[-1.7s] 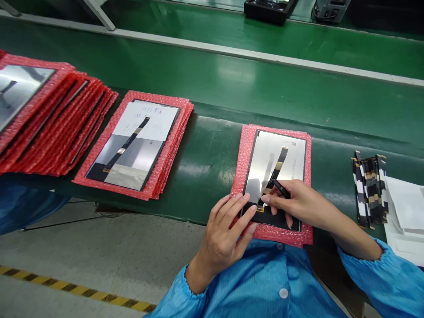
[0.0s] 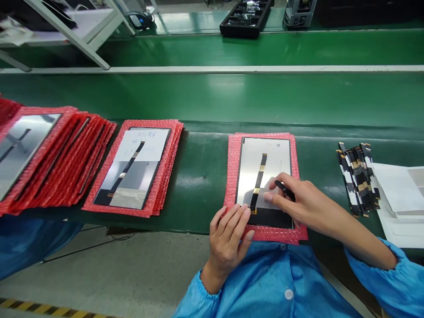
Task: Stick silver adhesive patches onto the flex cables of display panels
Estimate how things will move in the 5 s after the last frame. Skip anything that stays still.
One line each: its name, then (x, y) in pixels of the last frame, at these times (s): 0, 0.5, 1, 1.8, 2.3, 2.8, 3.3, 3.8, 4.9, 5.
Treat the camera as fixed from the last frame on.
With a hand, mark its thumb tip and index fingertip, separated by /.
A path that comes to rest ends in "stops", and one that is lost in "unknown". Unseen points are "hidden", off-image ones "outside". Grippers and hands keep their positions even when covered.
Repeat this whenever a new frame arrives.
black tweezers: (286, 190) (345, 241) outside outside outside outside outside outside outside outside
white backing sheet with silver patches: (401, 189) (401, 189) (401, 189) (385, 181) (372, 181) (373, 184) (376, 185) (377, 185) (387, 189) (387, 189)
left hand: (253, 231)/(254, 215) (247, 226)/(262, 223) unknown
right hand: (268, 197)/(270, 197) (340, 225)/(329, 238) outside outside outside outside outside outside outside outside

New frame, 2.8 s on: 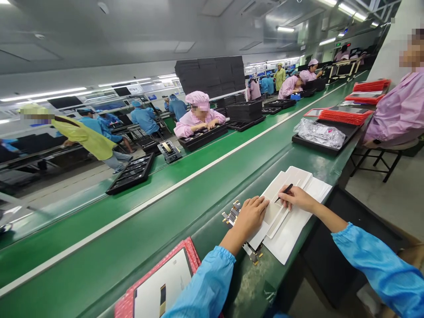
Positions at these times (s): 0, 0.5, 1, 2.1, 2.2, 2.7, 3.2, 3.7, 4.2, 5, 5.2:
black tweezers: (284, 193) (285, 193) (283, 195) (285, 193) (285, 193) (290, 201) (307, 222) (252, 267) (232, 280) (228, 314) (227, 314)
silver adhesive patch: hidden hidden hidden hidden hidden (274, 204) (267, 230) (216, 285) outside outside outside
left hand: (267, 210)/(270, 202) (266, 210)/(271, 202) (267, 210)/(272, 201) (268, 210)/(273, 202) (267, 210)/(273, 202) (266, 209)/(270, 202) (263, 207)/(264, 197) (203, 292)/(202, 304) outside outside outside
right hand: (278, 196)/(279, 198) (279, 197)/(280, 199) (279, 198)/(277, 197) (281, 197)/(286, 204) (281, 197)/(288, 205) (285, 205)/(283, 206) (297, 226)/(293, 225) (241, 276)/(238, 278) (222, 292)/(221, 298) outside outside

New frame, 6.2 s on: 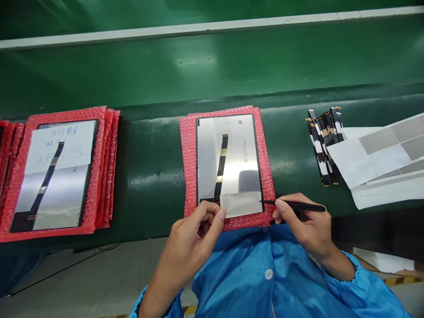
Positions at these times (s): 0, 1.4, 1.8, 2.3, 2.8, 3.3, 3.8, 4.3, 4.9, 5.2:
black tweezers: (293, 205) (293, 205) (293, 205) (293, 205) (293, 205) (294, 205) (294, 205) (297, 207) (292, 192) (272, 204)
right hand: (279, 205)/(275, 206) (277, 205)/(273, 205) (277, 205)/(273, 205) (277, 205)/(273, 205) (277, 205)/(273, 205) (278, 205)/(273, 206) (278, 205)/(274, 205) (280, 205)/(274, 200) (281, 201)/(279, 178) (263, 216)/(253, 205)

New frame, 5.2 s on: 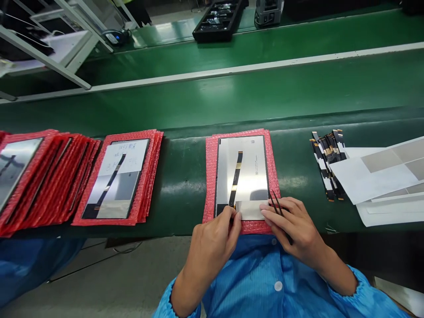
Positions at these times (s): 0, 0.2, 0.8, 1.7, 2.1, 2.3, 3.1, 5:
black tweezers: (278, 212) (279, 212) (280, 214) (288, 212) (293, 209) (293, 208) (285, 212) hidden
left hand: (241, 217)/(238, 220) (241, 217)/(238, 217) (235, 215)/(227, 218) (259, 227)/(265, 214) (266, 227)/(270, 210) (267, 228)/(271, 211) (242, 235)/(247, 218) (210, 168)/(209, 176)
right hand: (271, 224)/(262, 211) (273, 224)/(261, 214) (271, 225)/(262, 213) (279, 216)/(274, 200) (283, 214)/(280, 197) (283, 214)/(278, 197) (275, 220)/(265, 210) unknown

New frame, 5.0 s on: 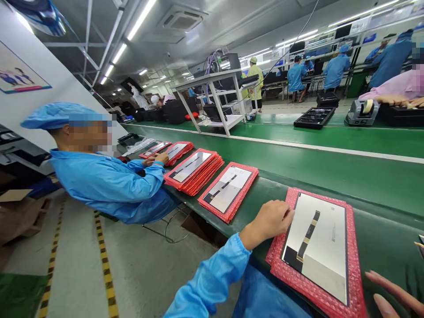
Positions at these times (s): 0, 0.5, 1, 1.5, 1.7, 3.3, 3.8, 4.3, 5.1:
black tweezers: hidden hidden (391, 295) (390, 289) (395, 294) outside hidden hidden (420, 254)
display panel on red bubble wrap: outside outside outside outside outside outside outside (422, 192) (349, 199)
left hand: (294, 212)/(289, 218) (293, 186)/(294, 184) (291, 188)/(290, 193) (300, 192)/(296, 194) (299, 192)/(296, 192) unknown

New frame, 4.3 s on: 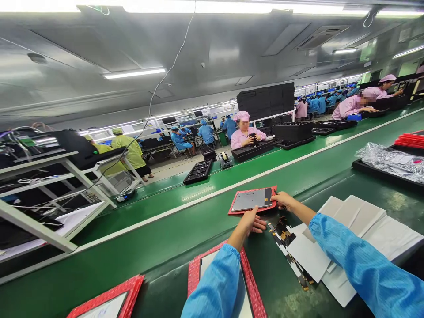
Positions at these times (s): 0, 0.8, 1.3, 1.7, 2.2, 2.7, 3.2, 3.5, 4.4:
black tweezers: hidden (265, 242) (262, 307) (289, 249) (289, 251) (290, 249) (287, 255) (264, 310) (225, 295)
display panel on red bubble wrap: (254, 200) (227, 235) (217, 309) (219, 313) (222, 308) stops
black flex cable: hidden hidden hidden hidden hidden (282, 247) (271, 258) outside (215, 297)
left hand: (261, 212)/(261, 214) (215, 235)/(219, 236) outside/(204, 317) outside outside outside outside outside outside
right hand: (268, 187)/(276, 199) (258, 220)/(250, 241) outside/(239, 307) (281, 255)/(285, 256) (287, 260)/(293, 258) (287, 256)/(293, 256) (269, 256)/(278, 264) outside outside

